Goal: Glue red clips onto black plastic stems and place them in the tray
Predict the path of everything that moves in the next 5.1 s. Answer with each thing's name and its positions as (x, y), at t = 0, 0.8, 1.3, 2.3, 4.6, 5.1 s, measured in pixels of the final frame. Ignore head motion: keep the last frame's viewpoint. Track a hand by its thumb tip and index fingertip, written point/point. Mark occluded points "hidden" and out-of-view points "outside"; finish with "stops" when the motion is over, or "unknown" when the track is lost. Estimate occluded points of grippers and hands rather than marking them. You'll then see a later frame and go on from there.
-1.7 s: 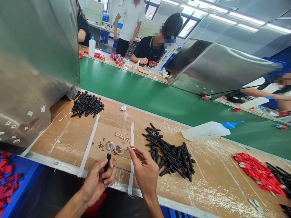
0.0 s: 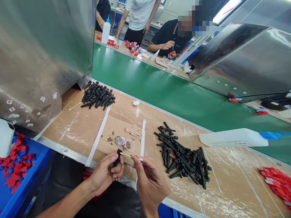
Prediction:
cotton swab: (131, 156) (130, 157) (129, 158) (134, 158) (135, 151) (135, 151)
black plastic stem: (117, 158) (117, 159) (117, 159) (116, 159) (113, 200) (114, 191)
right hand: (134, 160)/(136, 158) (132, 162)/(133, 159) (132, 164)/(134, 162) (137, 163)/(139, 161) (120, 195)/(116, 184) (122, 183)/(119, 173)

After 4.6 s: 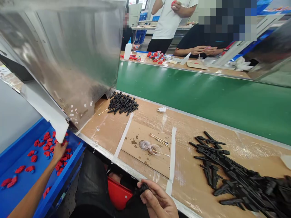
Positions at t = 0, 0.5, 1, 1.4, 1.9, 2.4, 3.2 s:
black plastic stem: (139, 192) (139, 184) (147, 182) (146, 180) (145, 182) (142, 188) (148, 188)
red clip with blue end: hidden (101, 160) (136, 163) (139, 165) (144, 171) (154, 186) (162, 187)
left hand: (68, 141)/(66, 145) (98, 160)/(98, 156) (137, 162)/(140, 164) (143, 167)/(143, 166) (148, 176)/(144, 171) (151, 182)/(148, 173) (154, 194)/(160, 187)
right hand: (146, 188)/(142, 180) (148, 178)/(145, 170) (152, 181)/(153, 175) (149, 182)/(151, 177) (148, 182)/(150, 178) (148, 201)/(149, 174) (159, 196)/(159, 177)

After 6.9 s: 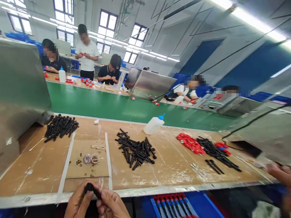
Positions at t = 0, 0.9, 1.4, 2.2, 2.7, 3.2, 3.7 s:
cotton swab: (98, 159) (100, 157) (103, 157) (96, 167) stops
black plastic stem: (93, 190) (83, 175) stops
right hand: (103, 190)/(98, 193) (102, 158)/(101, 155) (106, 158)/(107, 157) (98, 170)/(98, 166) (98, 170)/(97, 166) stops

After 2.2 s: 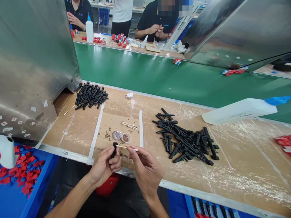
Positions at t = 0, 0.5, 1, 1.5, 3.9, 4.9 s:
cotton swab: (127, 148) (126, 148) (127, 148) (126, 148) (130, 137) (130, 137)
black plastic stem: (114, 151) (114, 151) (113, 150) (114, 151) hidden (115, 187)
red clip with blue end: hidden hidden hidden hidden (50, 178) (113, 172)

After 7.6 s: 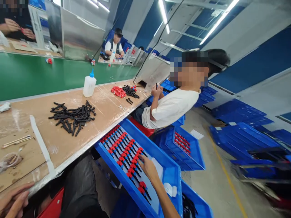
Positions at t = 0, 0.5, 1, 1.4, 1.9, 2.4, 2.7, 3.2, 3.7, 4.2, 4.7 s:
cotton swab: (14, 157) (14, 157) (14, 157) (15, 161) (21, 156) (13, 172) (14, 174) (11, 176) (9, 177) (2, 181) (18, 165)
black plastic stem: hidden (92, 119) (36, 188) outside outside outside outside outside outside stops
right hand: (133, 150)/(134, 148) (91, 119)/(92, 117) (42, 185)/(35, 182) (11, 161)/(12, 155) (16, 155)/(18, 154) (8, 175)/(9, 171) (8, 179)/(8, 174) (5, 181)/(3, 178) (3, 183)/outside outside (8, 170)/(14, 166)

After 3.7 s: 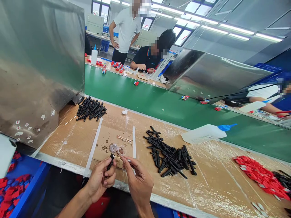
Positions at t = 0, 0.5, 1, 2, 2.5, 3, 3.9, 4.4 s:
cotton swab: (122, 158) (122, 158) (127, 155) (125, 149) stops
black plastic stem: (110, 162) (110, 162) (110, 163) hidden hidden hidden (124, 179) (124, 180)
red clip with blue end: hidden hidden hidden hidden hidden (39, 185) (110, 171) (108, 168)
left hand: (111, 157)/(115, 164) (111, 157)/(116, 165) (111, 158)/(115, 164) (83, 199)/(86, 216) unknown
right hand: (124, 162)/(123, 158) (124, 162)/(122, 159) (130, 157)/(129, 155) unknown

